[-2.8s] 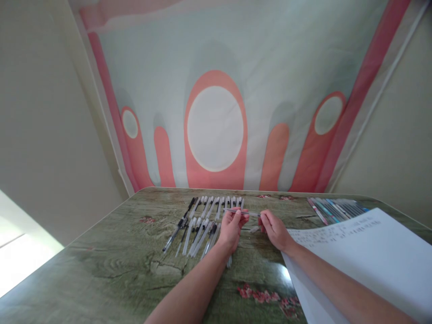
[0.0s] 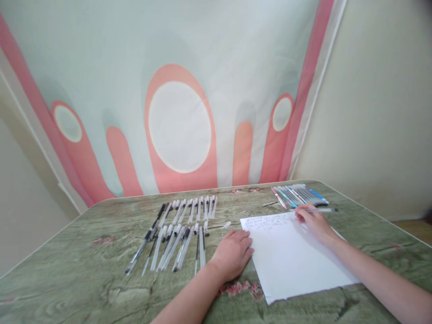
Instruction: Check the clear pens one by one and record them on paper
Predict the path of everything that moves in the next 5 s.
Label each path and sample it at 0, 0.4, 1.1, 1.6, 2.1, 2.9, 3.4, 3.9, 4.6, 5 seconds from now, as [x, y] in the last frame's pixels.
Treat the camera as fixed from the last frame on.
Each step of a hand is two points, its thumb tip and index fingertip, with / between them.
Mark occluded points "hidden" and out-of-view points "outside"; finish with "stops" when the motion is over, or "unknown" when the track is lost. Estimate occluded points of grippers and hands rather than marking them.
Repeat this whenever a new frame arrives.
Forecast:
clear gel pen: [316, 211] [309, 209] [308, 209] [309, 209] [307, 210] [309, 207] [311, 209] [247, 218] stops
left hand: [253, 251]/[256, 244] [254, 250]/[256, 244] [254, 249]/[256, 242] [254, 249]/[256, 242] [255, 249]/[256, 242] [255, 251]/[255, 242] [254, 253]/[254, 243] [254, 254]/[252, 245] [221, 234]/[223, 235] [224, 232]/[224, 233]
right hand: [296, 209]/[298, 211] [294, 211]/[297, 214] [293, 211]/[296, 216] [294, 212]/[295, 216] [294, 212]/[296, 216] [297, 212]/[299, 217] [292, 208]/[292, 208] [243, 209]/[241, 212] stops

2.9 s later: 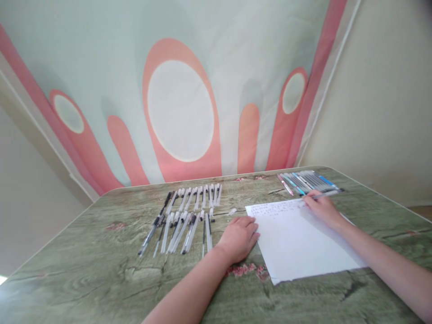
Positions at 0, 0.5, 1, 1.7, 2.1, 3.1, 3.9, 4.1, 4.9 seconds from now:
clear gel pen: [321, 195] [324, 197] [255, 206] [253, 202] [254, 204] [257, 197] [252, 199] [249, 201] [249, 202]
left hand: [263, 238]/[263, 230] [262, 240]/[262, 231] [261, 241]/[260, 233] [228, 221]/[230, 222] [231, 220]/[231, 221] [232, 203]/[232, 205] [229, 204]/[231, 212] stops
right hand: [307, 201]/[309, 205] [303, 196]/[303, 196] [250, 197]/[249, 200] [249, 199]/[247, 201] [249, 200]/[247, 202] [254, 196]/[253, 196] [250, 200]/[248, 200] stops

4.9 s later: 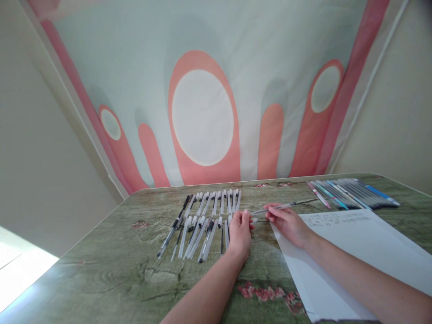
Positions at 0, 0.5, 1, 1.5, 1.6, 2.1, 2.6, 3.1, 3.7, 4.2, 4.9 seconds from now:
clear gel pen: [271, 209] [272, 209] [272, 210] [270, 206] [272, 203] [267, 204] [258, 206] [251, 212] [250, 213] [253, 211] [252, 219]
translucent pen cap: [255, 220] [255, 220] [255, 220] [255, 220] [255, 220] [244, 214] [233, 209] [233, 208] [234, 208] [237, 206] [233, 209]
left hand: [248, 210]/[250, 218] [248, 211]/[250, 219] [248, 212]/[250, 220] [246, 212]/[248, 210] [253, 220]/[254, 211] [261, 233]/[267, 234] [231, 205]/[231, 202] [230, 205]/[231, 204] [231, 206]/[231, 204] [235, 207]/[234, 204] [244, 211]/[230, 204]
right hand: [271, 209]/[266, 208] [271, 209]/[266, 208] [270, 210]/[265, 210] [277, 202]/[269, 203] [284, 198]/[271, 200] [277, 203]/[271, 200] [271, 209]/[265, 204] [267, 213]/[259, 210] [267, 213]/[260, 210] [267, 213]/[260, 209] [259, 224]/[261, 237]

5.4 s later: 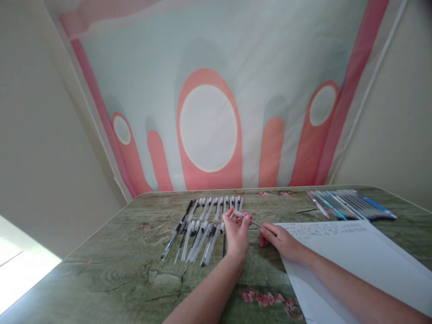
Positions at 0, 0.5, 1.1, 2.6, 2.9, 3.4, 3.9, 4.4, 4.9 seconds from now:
clear gel pen: [255, 224] [271, 203] [284, 191] [315, 200] [308, 201] [312, 206] stops
translucent pen cap: [238, 214] [259, 190] [273, 180] [306, 193] [304, 196] stops
clear pen barrel: [229, 244] [229, 244] [229, 244] [229, 244] [229, 244] [229, 244] [229, 244] [229, 257] [233, 257]
left hand: [248, 217]/[234, 210] [278, 236]/[266, 218] [308, 288]/[294, 252] [309, 290]/[295, 254] [311, 291]/[295, 256] [297, 272]/[290, 260] [237, 230]/[239, 230] [234, 243]/[229, 230] [235, 245]/[230, 232]
right hand: [261, 230]/[263, 244] [275, 212]/[267, 216] [288, 200]/[284, 201] [321, 207]/[322, 206] [310, 207]/[310, 203] [250, 218]/[248, 219] [250, 221]/[248, 224] [243, 239]/[236, 235] [243, 241]/[235, 239]

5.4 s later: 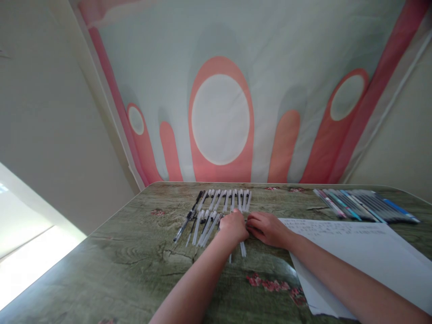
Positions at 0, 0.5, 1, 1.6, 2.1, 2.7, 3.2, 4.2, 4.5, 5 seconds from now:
clear pen barrel: [242, 245] [245, 234] [248, 221] [228, 191] [209, 193] [208, 190] [212, 191] [244, 201] [243, 201] [237, 200]
left hand: [243, 234]/[238, 216] [243, 233]/[240, 217] [250, 213]/[250, 212] [236, 192]/[234, 191] [215, 190]/[212, 189] [215, 188]/[213, 186] [219, 190]/[216, 187] [242, 200]/[242, 200] [241, 199]/[241, 199] [236, 200]/[234, 198]
right hand: [251, 229]/[248, 229] [253, 226]/[249, 225] [254, 218]/[253, 221] [257, 210]/[256, 212] [261, 208]/[257, 206] [260, 208]/[257, 207] [262, 207]/[258, 206] [267, 205]/[264, 194] [265, 206]/[260, 196] [251, 230]/[249, 229]

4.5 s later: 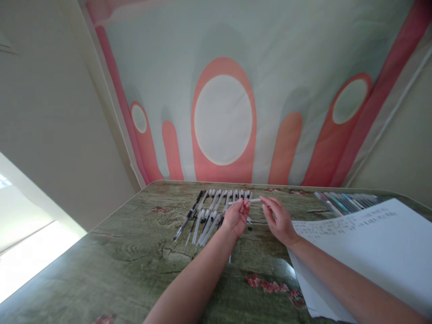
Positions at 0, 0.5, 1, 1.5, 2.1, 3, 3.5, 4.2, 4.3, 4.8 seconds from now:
small black pen end plug: [250, 229] [249, 228] [262, 202] [261, 203] [261, 204] [263, 206] [263, 206] hidden hidden hidden
right hand: [266, 208]/[261, 197] [251, 231]/[249, 229] [264, 207]/[260, 204] [264, 206]/[259, 203] [263, 206]/[261, 204] [264, 206]/[264, 210] [266, 205]/[264, 212] stops

